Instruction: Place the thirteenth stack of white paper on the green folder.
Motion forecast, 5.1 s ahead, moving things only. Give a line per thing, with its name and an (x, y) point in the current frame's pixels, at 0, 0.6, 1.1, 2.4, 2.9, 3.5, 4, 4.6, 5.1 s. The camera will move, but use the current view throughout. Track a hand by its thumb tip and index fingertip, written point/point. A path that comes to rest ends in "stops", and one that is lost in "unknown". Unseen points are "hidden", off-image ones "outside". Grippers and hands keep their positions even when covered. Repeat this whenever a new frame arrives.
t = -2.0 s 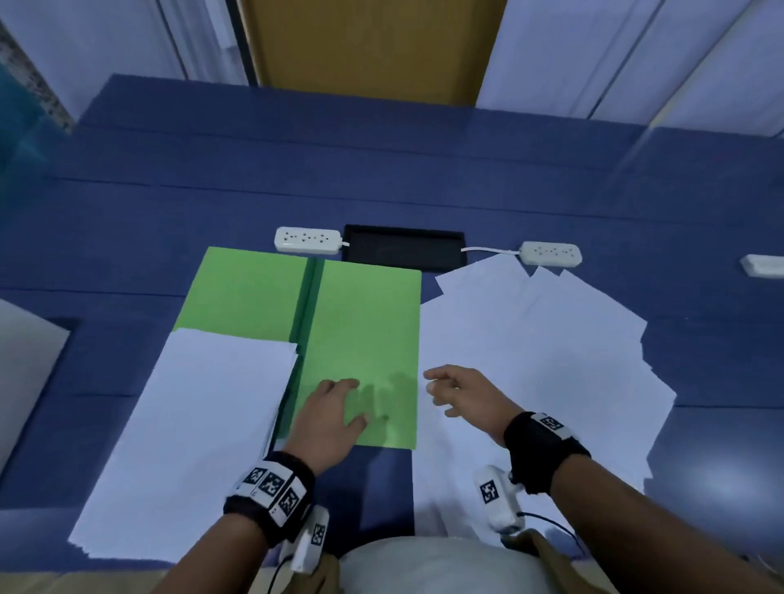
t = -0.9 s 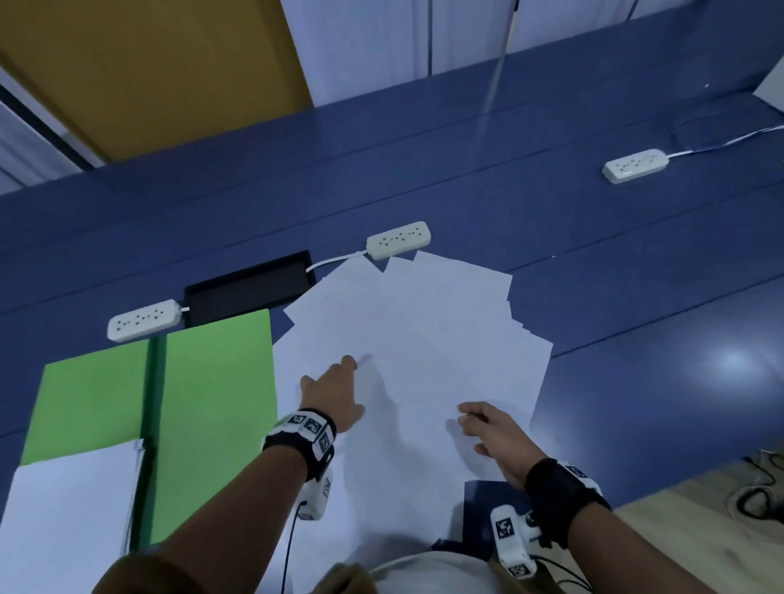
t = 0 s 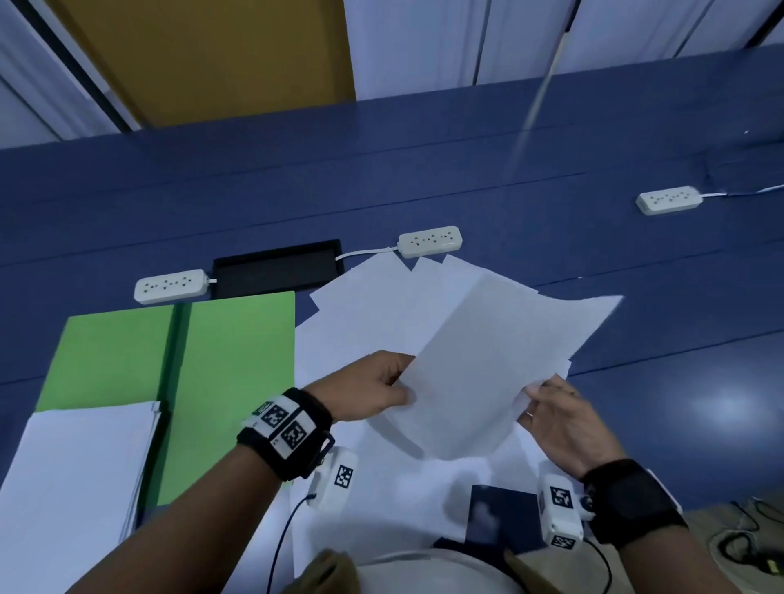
stack of white paper: (490, 364) (567, 381) (574, 395) (411, 416) (410, 417) (423, 406) (411, 400) (442, 350) (420, 337)
left hand: (408, 397)/(436, 384) (387, 435)/(396, 374) (401, 412)/(401, 395) (379, 404)/(374, 400) (372, 400)/(370, 395) (369, 376)/(372, 395) (355, 358)/(382, 388) (421, 339)/(427, 327) (393, 344)/(396, 317)
right hand: (524, 390)/(520, 383) (619, 423)/(613, 404) (632, 421)/(625, 406) (464, 390)/(474, 392) (527, 373)/(551, 367) (528, 336)/(541, 326) (395, 452)/(402, 451) (478, 368)/(484, 363) (476, 342)/(466, 332)

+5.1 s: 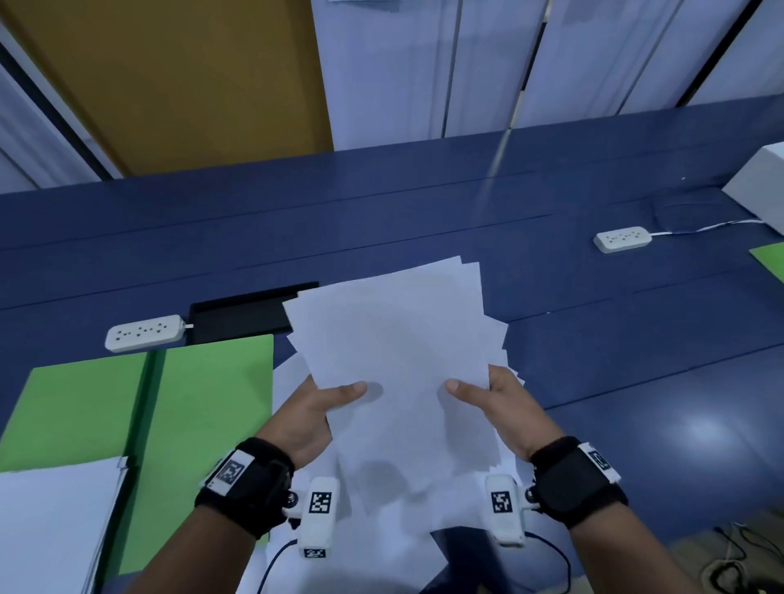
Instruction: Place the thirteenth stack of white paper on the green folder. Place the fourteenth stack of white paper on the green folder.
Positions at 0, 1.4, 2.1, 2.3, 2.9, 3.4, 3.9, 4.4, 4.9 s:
stack of white paper: (394, 380) (409, 396) (374, 400) (304, 404) (34, 549) outside (27, 566) stops
left hand: (369, 388)/(371, 360) (361, 397)/(372, 386) (309, 404)/(312, 382) (235, 411)/(229, 382) outside outside outside (152, 513)/(150, 488) (349, 435)/(335, 405)
right hand: (449, 382)/(440, 373) (440, 386)/(460, 406) (414, 404)/(406, 397) (370, 401)/(383, 351) (54, 563)/(43, 554) outside/(52, 581) (75, 535)/(92, 526) (308, 471)/(307, 465) (455, 458)/(452, 456)

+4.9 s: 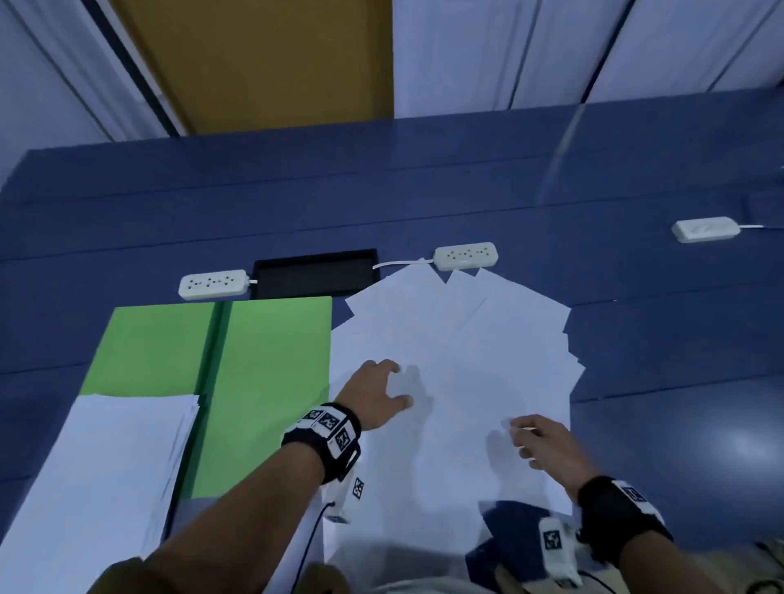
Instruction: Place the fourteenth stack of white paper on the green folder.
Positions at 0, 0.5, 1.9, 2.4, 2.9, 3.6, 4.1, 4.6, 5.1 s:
stack of white paper: hidden (501, 395) (503, 449) (504, 455) (504, 425) (505, 432) (484, 410) (480, 405) (490, 405)
left hand: (411, 397)/(395, 368) (453, 385)/(428, 367) (439, 421)/(427, 357) (439, 379)/(441, 372) (438, 355)/(427, 363) (477, 380)/(450, 383) (408, 366)/(418, 369) (420, 370)/(395, 326) (425, 333)/(410, 350)
right hand: (513, 433)/(509, 431) (520, 432)/(516, 430) (536, 434)/(548, 431) (541, 426)/(554, 434) (552, 418)/(537, 410) (532, 402)/(526, 401) (523, 403)/(515, 390) (537, 429)/(519, 411) (540, 429)/(521, 409)

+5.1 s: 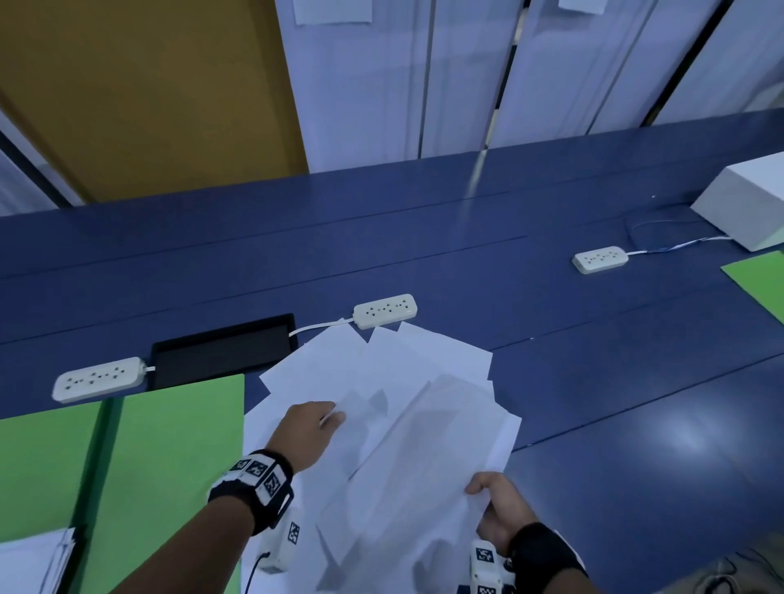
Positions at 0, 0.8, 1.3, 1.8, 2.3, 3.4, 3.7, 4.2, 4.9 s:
stack of white paper: (416, 480) (389, 453) (383, 500) (405, 490) (425, 490) (396, 421) (405, 436) (388, 417) (328, 463)
left hand: (341, 409)/(326, 432) (266, 411)/(251, 377) (292, 535)/(292, 486) (329, 443)/(337, 464) (379, 487)/(376, 465) (341, 410)/(345, 395) (357, 426)/(351, 398) (348, 451)/(352, 437) (273, 505)/(278, 486)
right hand: (470, 499)/(452, 474) (464, 489)/(448, 468) (456, 489)/(450, 488) (453, 501)/(457, 491) (442, 490)/(453, 484) (445, 407)/(438, 391) (453, 420)/(458, 399) (426, 444)/(426, 432) (350, 490)/(352, 471)

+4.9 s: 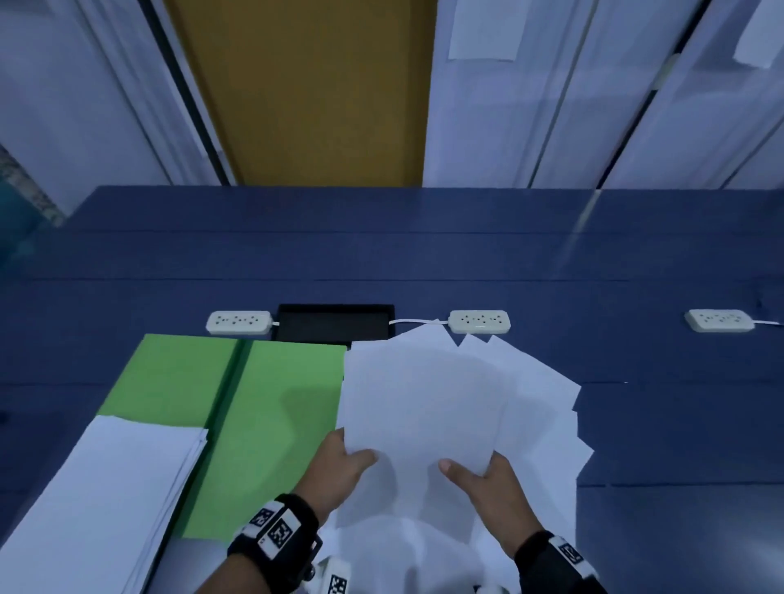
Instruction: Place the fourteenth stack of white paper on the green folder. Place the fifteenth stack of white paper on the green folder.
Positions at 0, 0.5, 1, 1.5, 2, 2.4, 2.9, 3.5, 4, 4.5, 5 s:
stack of white paper: (419, 435) (250, 459) (99, 520) (102, 513) stops
stack of white paper: hidden hidden hidden hidden hidden hidden hidden (499, 440) (505, 518) (473, 524) (501, 525)
left hand: (374, 453)/(379, 439) (178, 476)/(186, 447) (11, 524)/(27, 487) (60, 522)/(52, 490) (218, 525)/(226, 510) (341, 534)/(347, 508) (449, 440)/(411, 397) (481, 452)/(446, 439) (470, 510)/(490, 501) (394, 471)/(381, 419) (392, 438)/(392, 413)
right hand: (443, 460)/(443, 446) (291, 459)/(297, 424) (127, 526)/(123, 516) (120, 530)/(139, 508) (266, 501)/(274, 496) (452, 501)/(447, 503) (513, 496)/(517, 490) (516, 492)/(521, 492) (551, 489)/(543, 456) (525, 495)/(509, 480) (553, 501)/(536, 484)

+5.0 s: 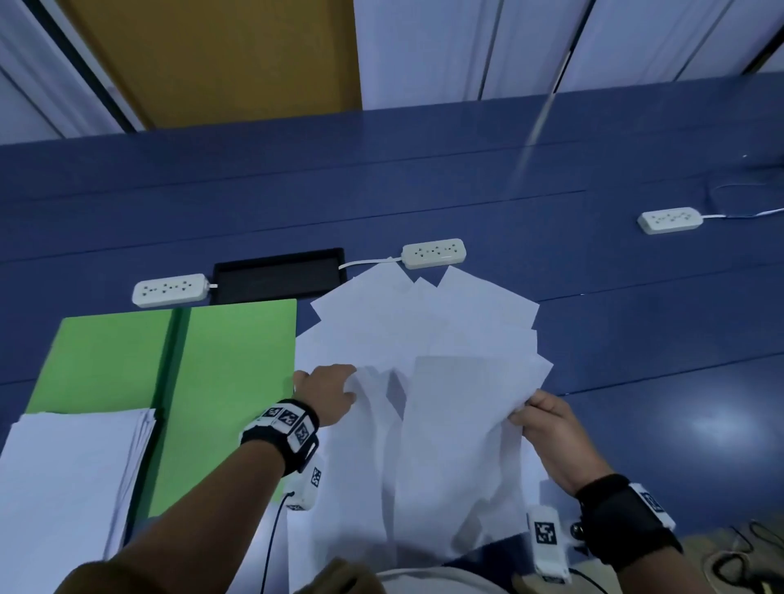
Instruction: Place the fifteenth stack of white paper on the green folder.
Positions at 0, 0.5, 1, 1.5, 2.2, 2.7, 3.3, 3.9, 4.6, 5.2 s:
stack of white paper: (463, 451) (451, 448) (441, 431) (473, 436) (426, 427) (416, 420) (444, 379) (440, 367) (458, 344) (438, 329)
left hand: (353, 385)/(351, 360) (410, 354)/(404, 364) (403, 306)/(408, 332) (361, 349)/(339, 304) (381, 325)/(384, 330) (428, 344)/(439, 340) (405, 395)/(410, 368) (406, 349)/(411, 332) (421, 325)/(418, 309) (392, 343)/(393, 331)
right hand: (512, 421)/(493, 408) (516, 391)/(509, 391) (471, 381)/(483, 366) (505, 401)/(499, 395) (486, 404)/(462, 387) (482, 377)/(460, 362) (512, 357)/(503, 340) (510, 349)/(498, 330) (512, 334)/(500, 317) (475, 352)/(465, 335)

